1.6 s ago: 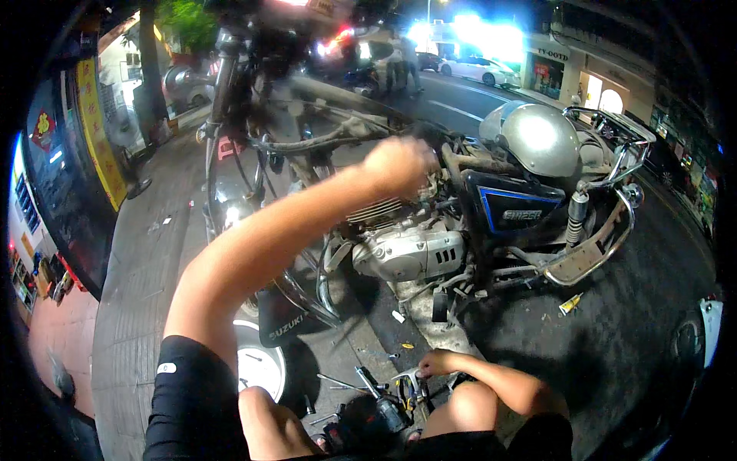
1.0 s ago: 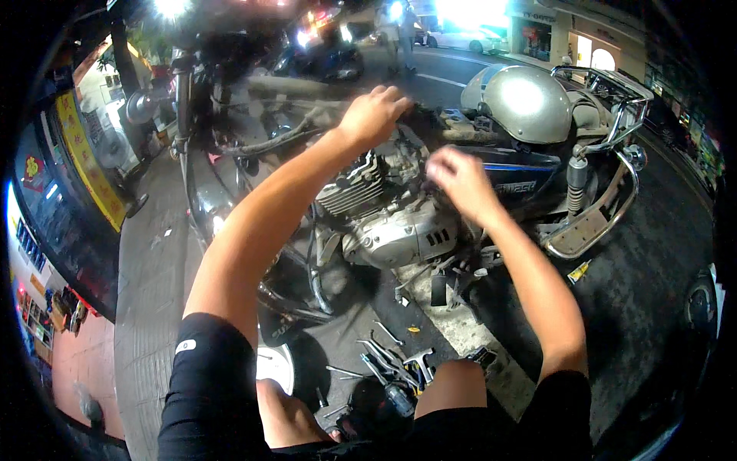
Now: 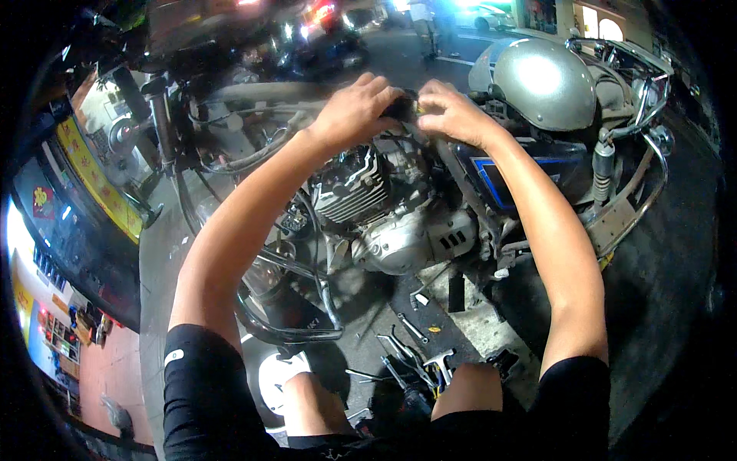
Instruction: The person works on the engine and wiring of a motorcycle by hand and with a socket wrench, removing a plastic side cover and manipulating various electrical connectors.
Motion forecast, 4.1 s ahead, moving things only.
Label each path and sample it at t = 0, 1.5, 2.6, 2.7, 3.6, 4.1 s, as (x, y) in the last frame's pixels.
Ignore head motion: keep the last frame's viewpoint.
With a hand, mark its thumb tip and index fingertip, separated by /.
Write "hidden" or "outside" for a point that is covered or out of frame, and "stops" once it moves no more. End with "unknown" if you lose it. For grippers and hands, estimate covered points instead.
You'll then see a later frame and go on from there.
wiring harness with pale yellow connector: (415, 107) (409, 112) (411, 103) (412, 99) (429, 95) (443, 85)
left hand: (391, 124)/(397, 94) (395, 131)/(404, 98) (405, 117)/(397, 88) (406, 112)/(396, 84) (245, 251)/(249, 230) (258, 268)/(257, 260)
right hand: (420, 124)/(420, 110) (416, 118)/(421, 111) (480, 79)/(472, 81) (482, 86)/(477, 86) (456, 99)/(453, 84) (471, 87)/(466, 72)

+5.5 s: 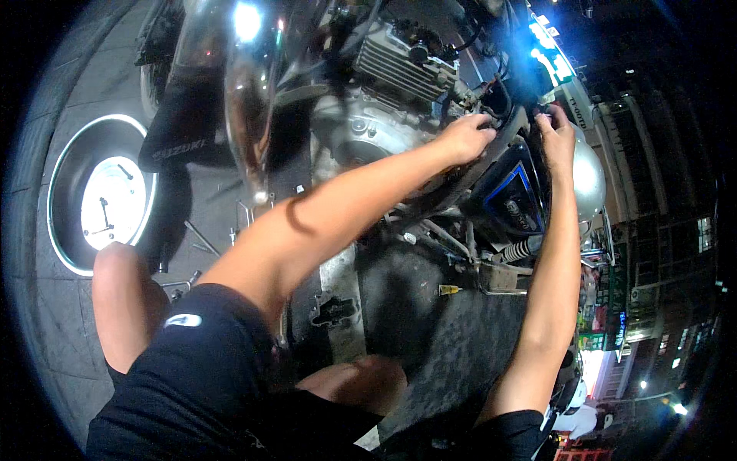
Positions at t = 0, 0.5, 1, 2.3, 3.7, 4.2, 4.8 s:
black plastic side cover with blue stripe: (510, 201) (510, 201) (510, 201) (510, 201) (509, 205) (512, 206) (323, 253)
left hand: (495, 131)/(486, 110) (499, 130)/(495, 127) (452, 140)/(458, 135) (376, 158)/(384, 161) (523, 165)/(518, 148) (516, 198)/(516, 167) (299, 239)/(290, 213)
right hand: (538, 113)/(544, 104) (540, 112)/(541, 109) (539, 117)/(543, 115) (514, 226)/(494, 224) (507, 228)/(493, 207) (547, 212)/(532, 204) (441, 221)/(435, 221)

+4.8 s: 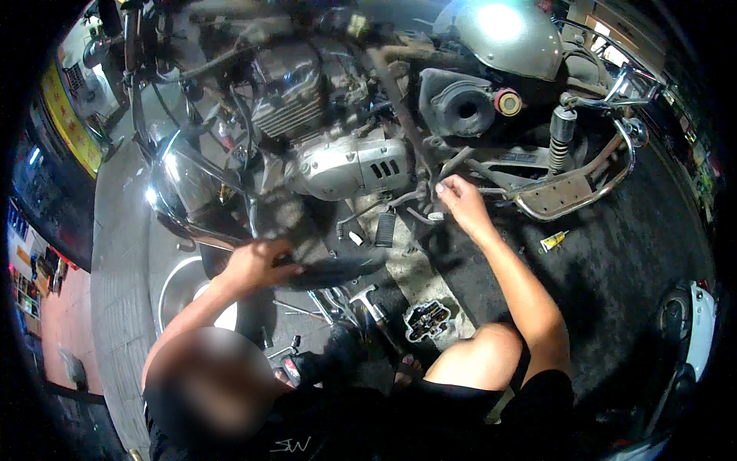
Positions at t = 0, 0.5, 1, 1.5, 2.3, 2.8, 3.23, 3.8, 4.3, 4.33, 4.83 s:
black plastic side cover with blue stripe: (326, 272) (191, 306) (195, 330) (204, 327) hidden hidden hidden hidden hidden hidden hidden
wiring harness with pale yellow connector: (357, 24) (357, 24) (357, 24) (357, 24) (357, 24) (357, 24) (357, 24) (357, 24) (346, 1) (345, 6) (374, 23)
left hand: (298, 270)/(288, 256) (172, 316)/(176, 323) (189, 338)/(195, 341) (190, 328)/(188, 326) (379, 87)/(387, 91) (387, 88)/(389, 89) (395, 89)/(400, 91) (353, 56)/(352, 33) (344, 19)/(342, 1) (343, 21)/(342, 1) (315, 76)/(334, 40)
right hand: (437, 185)/(438, 189) (411, 117)/(419, 104) (421, 100)/(431, 90) (427, 112)/(430, 105) (397, 110)/(405, 94) (400, 109)/(405, 100) (408, 97)/(406, 89) (412, 87)/(402, 87) (408, 69)/(403, 68) (407, 61)/(405, 58) (378, 34)/(385, 18)

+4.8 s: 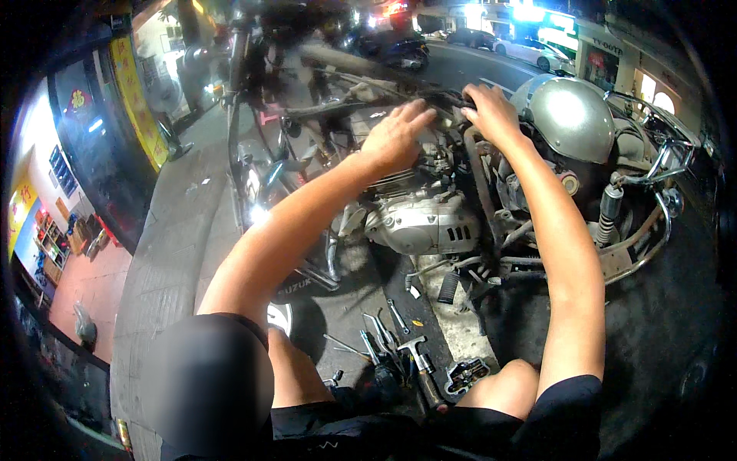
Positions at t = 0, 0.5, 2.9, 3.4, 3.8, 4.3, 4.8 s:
wiring harness with pale yellow connector: (465, 101) (451, 118) hidden (451, 113) (451, 113) hidden hidden
long metal pliers: (381, 333) (381, 333) (381, 333) (381, 333) (425, 323) (452, 145) (468, 161)
left hand: (412, 141)/(431, 112) (407, 142)/(421, 106) (373, 111)/(372, 93) (370, 102)/(371, 83) (376, 102)/(374, 84) (459, 122)/(463, 136) (443, 126)/(437, 134)
right hand: (466, 110)/(472, 96) (463, 116)/(473, 104) (398, 365)/(396, 355) (412, 368)/(407, 360) (424, 321)/(434, 329) (445, 142)/(439, 152) (470, 157)/(465, 170)

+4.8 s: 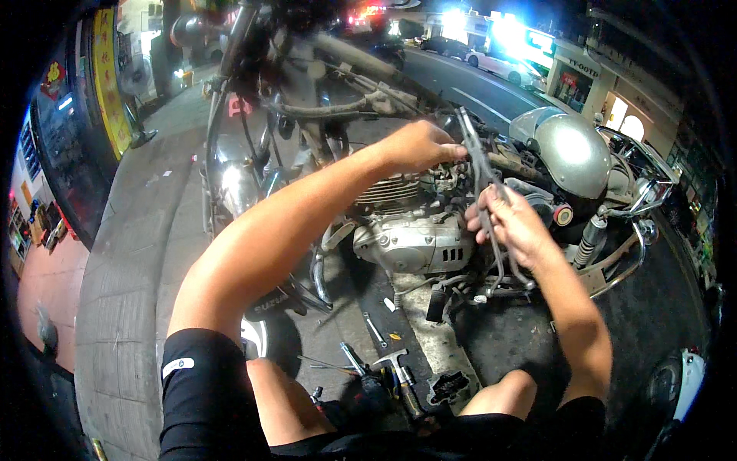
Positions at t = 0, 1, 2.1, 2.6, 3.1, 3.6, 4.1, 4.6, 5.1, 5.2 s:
wiring harness with pale yellow connector: hidden (447, 123) (444, 133) (458, 144) (458, 144) (458, 144) (458, 144) (467, 140) (467, 131) (471, 134)
long metal pliers: (486, 190) (480, 123) (478, 129) (443, 194) (445, 194) (454, 198) (410, 309) (378, 383) stops
left hand: (466, 152)/(452, 157) (403, 91)/(395, 87) (411, 95)/(402, 93) (438, 137)/(423, 153) (460, 151)/(450, 171) (465, 160)/(455, 169) (417, 221)/(418, 218) (434, 147)/(450, 120) (447, 131)/(450, 117) (447, 130)/(449, 115)
right hand: (490, 188)/(480, 198) (513, 134)/(515, 126) (492, 137)/(505, 143) (452, 161)/(452, 196) (443, 228)/(441, 223) (474, 244)/(453, 234) (392, 359)/(391, 357) (393, 364)/(396, 361) (464, 141)/(466, 131) (468, 141)/(469, 136)

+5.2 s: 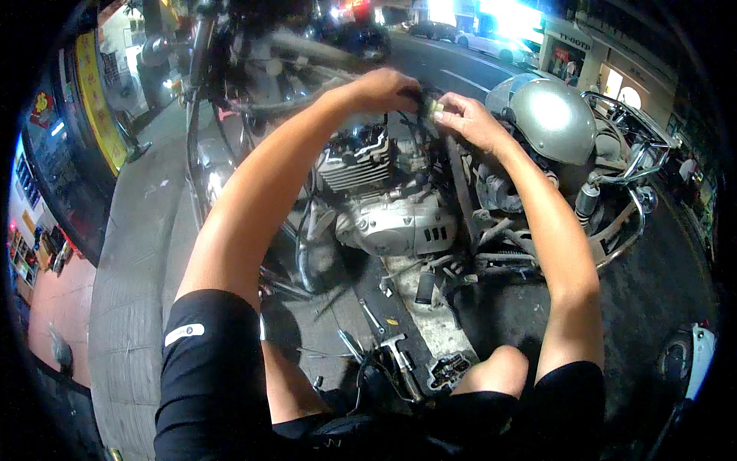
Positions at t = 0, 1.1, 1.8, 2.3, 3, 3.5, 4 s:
left hand: (413, 108)/(415, 93) (420, 124)/(419, 99) (428, 119)/(425, 116) (420, 113)/(419, 115) (420, 123)/(423, 116) (424, 120)/(425, 110) (422, 116)/(423, 109)
right hand: (436, 116)/(438, 111) (442, 109)/(442, 116) (441, 133)/(444, 101) (432, 126)/(441, 98) (438, 133)/(440, 107) (442, 126)/(443, 115) (452, 126)/(443, 111)

